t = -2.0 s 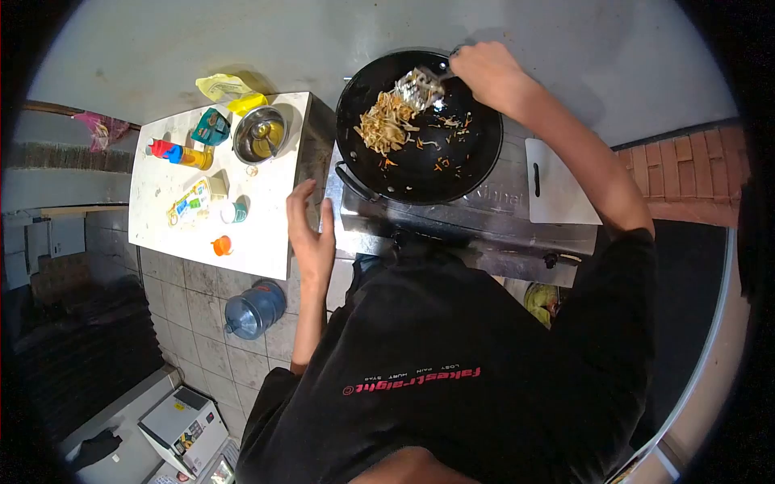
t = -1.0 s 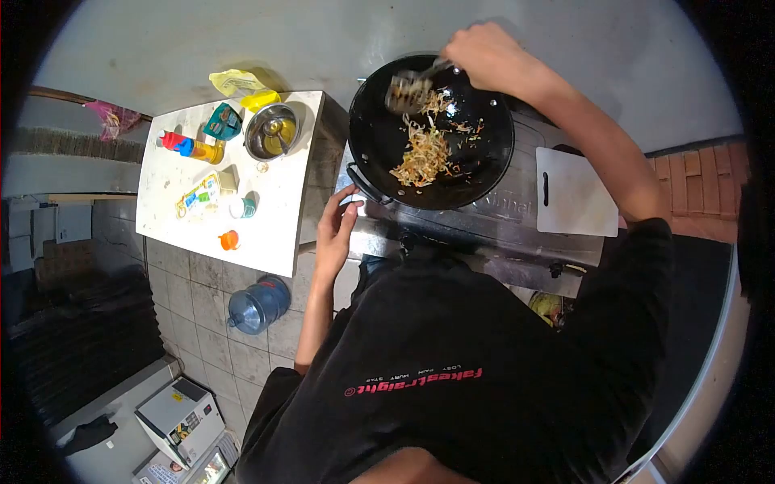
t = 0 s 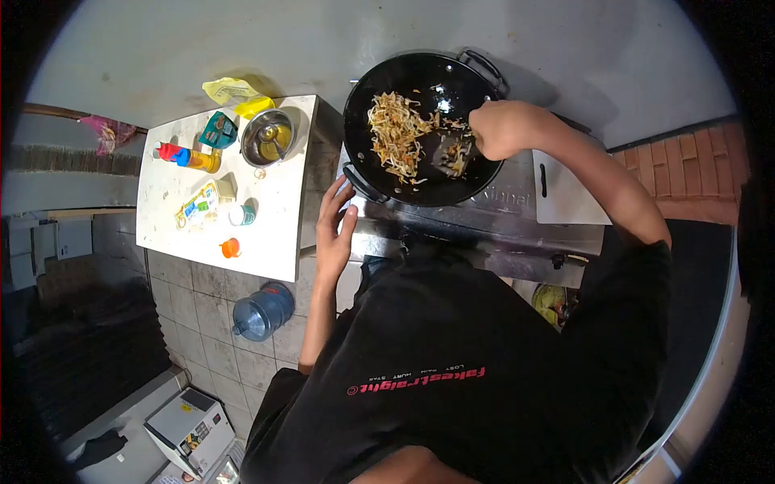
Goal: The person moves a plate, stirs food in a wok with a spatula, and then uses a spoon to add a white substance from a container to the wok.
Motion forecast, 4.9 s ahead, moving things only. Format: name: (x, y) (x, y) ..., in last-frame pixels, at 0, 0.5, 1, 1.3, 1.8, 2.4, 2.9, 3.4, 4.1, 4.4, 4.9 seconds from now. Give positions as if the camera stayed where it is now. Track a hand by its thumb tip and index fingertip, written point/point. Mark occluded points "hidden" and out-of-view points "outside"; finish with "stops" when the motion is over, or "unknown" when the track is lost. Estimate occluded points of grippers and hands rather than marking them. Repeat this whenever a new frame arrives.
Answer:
metal slotted spatula: (458, 150) (419, 147) (448, 150) (464, 135) (452, 135) (424, 122) (440, 73) (401, 94) (390, 61) (417, 73) (421, 110)
left hand: (357, 207)/(355, 187) (355, 180)/(359, 190) (375, 191)/(368, 208) (338, 160)/(321, 162) (328, 119)/(319, 114) (328, 118)/(322, 108) (329, 113)/(324, 104) (332, 108)/(326, 101) (332, 104)/(329, 96) (331, 103)/(327, 96) (330, 105)/(323, 89)
right hand: (482, 138)/(487, 136) (445, 138)/(456, 139) (480, 154)/(476, 145) (500, 128)/(505, 128) (481, 132)/(481, 132) (451, 108)/(452, 101) (484, 75)/(480, 74) (450, 80)/(440, 72) (452, 61)/(446, 51) (477, 65)/(472, 60) (472, 114)/(474, 110)

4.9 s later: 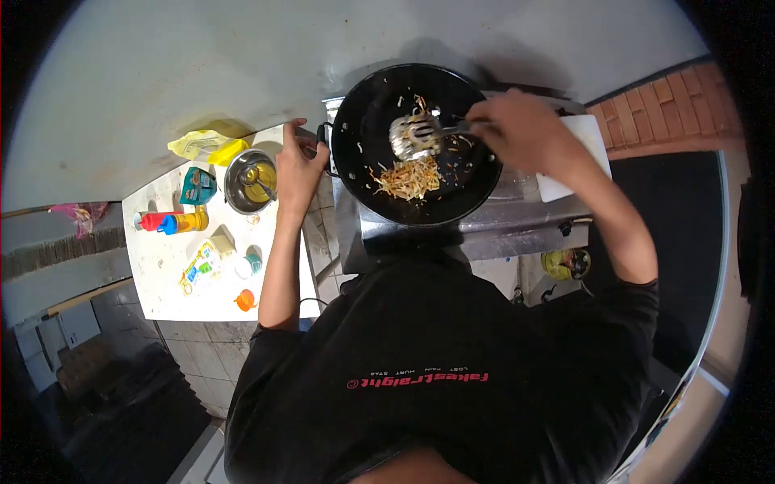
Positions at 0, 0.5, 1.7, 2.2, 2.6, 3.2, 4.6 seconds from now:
metal slotted spatula: (429, 134) (421, 169) (407, 150) (409, 116) (385, 114) (403, 156) (412, 134)
left hand: (322, 142)/(308, 126) (324, 163)/(314, 147) (326, 169)/(315, 154) (327, 169)/(316, 154) (326, 166)/(315, 150) (326, 170)/(316, 155) (330, 173)/(318, 157)
right hand: (483, 129)/(482, 124) (454, 178)/(456, 171) (458, 159)/(449, 156) (475, 109)/(457, 97) (453, 83)/(429, 74) (484, 139)/(471, 127) (476, 128)/(473, 125)

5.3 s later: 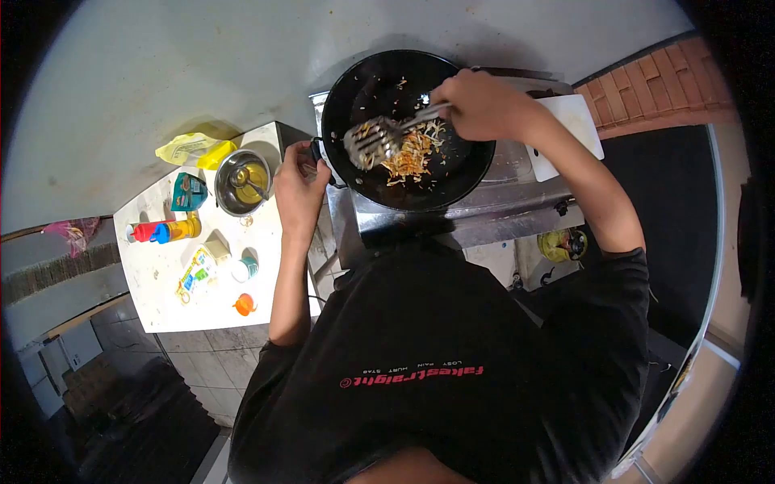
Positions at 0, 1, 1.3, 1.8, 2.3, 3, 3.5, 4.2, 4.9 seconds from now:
metal slotted spatula: (389, 134) (383, 127) (384, 128) (432, 133) (433, 144) (417, 95) (377, 88) (403, 99) (383, 127)
right hand: (456, 111)/(445, 109) (429, 75)/(408, 75) (430, 79)/(412, 75) (473, 113)/(464, 105) (481, 139)/(481, 139) (468, 92)/(450, 79) (440, 62)/(421, 54) (466, 88)/(458, 82) (458, 123)/(446, 116)

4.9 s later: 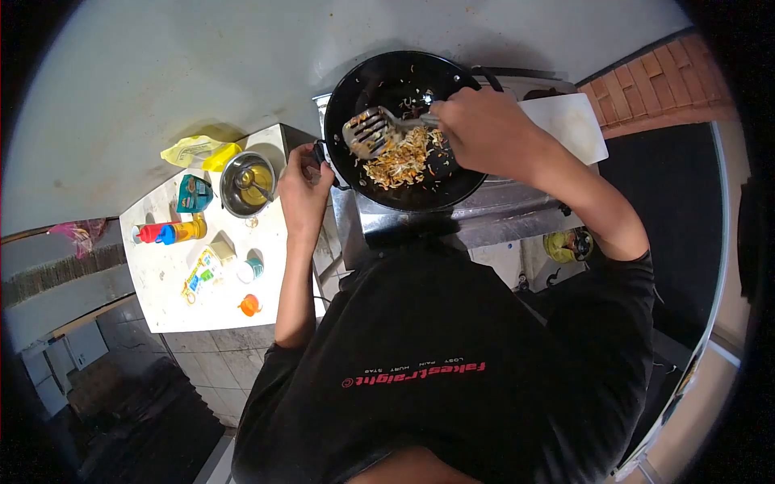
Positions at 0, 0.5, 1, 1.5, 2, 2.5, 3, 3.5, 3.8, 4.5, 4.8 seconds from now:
metal slotted spatula: (384, 128) (377, 135) (406, 150) (416, 99) (399, 128) (435, 137) (439, 144) (409, 96) (387, 94) (456, 93) (420, 121)
right hand: (458, 124)/(446, 117) (442, 135)/(437, 131) (460, 163)/(453, 156) (470, 88)/(458, 81) (450, 86)/(435, 89) (480, 131)/(475, 122) (462, 141)/(467, 135) (466, 91)/(452, 83) (438, 67)/(417, 62) (489, 80)/(482, 74) (457, 118)/(458, 112)

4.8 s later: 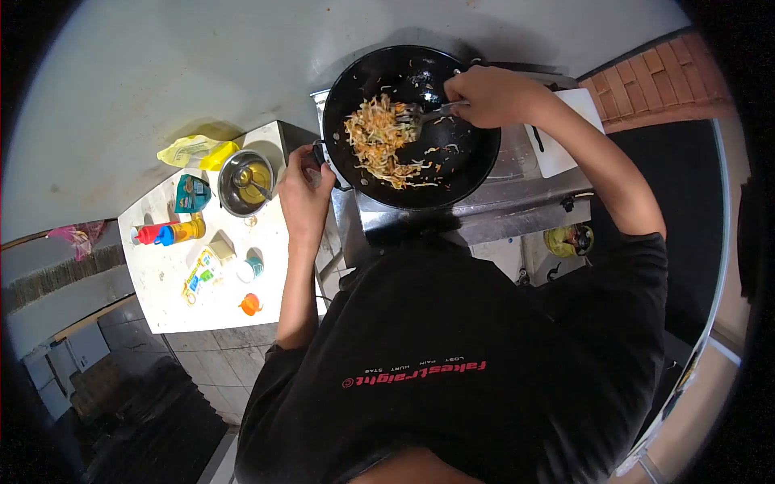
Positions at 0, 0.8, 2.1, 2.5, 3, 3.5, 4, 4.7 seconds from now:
metal slotted spatula: (421, 117) (423, 117) (397, 59) (374, 61) (396, 137) (385, 109) (387, 135) (402, 124)
right hand: (459, 115)/(460, 108) (460, 111)/(466, 106) (453, 47)/(447, 36) (434, 56)/(426, 44) (454, 111)/(465, 112) (434, 92)/(449, 94) (446, 120)/(451, 116) (456, 121)/(450, 117)

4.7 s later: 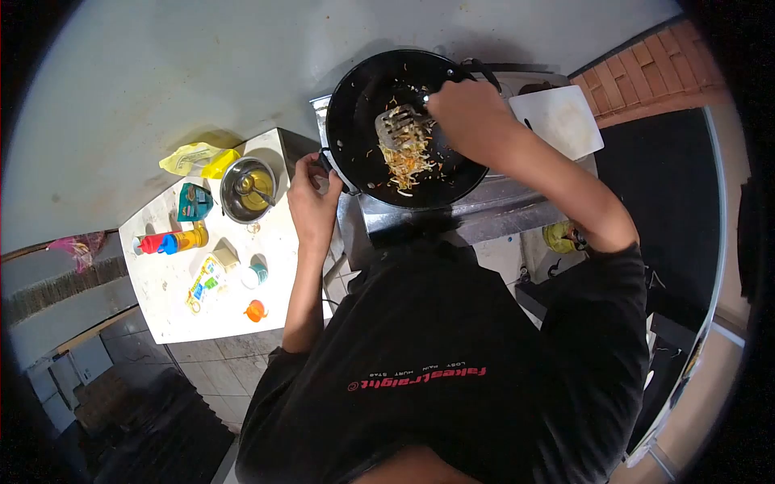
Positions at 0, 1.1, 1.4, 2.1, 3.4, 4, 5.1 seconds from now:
metal slotted spatula: (403, 126) (431, 113) (453, 102) (457, 98) (467, 108) (467, 114) (409, 167)
left hand: (334, 172)/(319, 156) (310, 221)/(295, 216) (326, 242)/(313, 240) (350, 265)/(336, 263) (357, 286)/(347, 284) (360, 290)/(351, 288) (252, 303)/(247, 304)
right hand: (455, 121)/(449, 118) (490, 153)/(485, 133) (524, 159)/(522, 138) (532, 147)/(527, 129) (530, 155)/(523, 134) (523, 163)/(518, 142) (408, 213)/(411, 190)

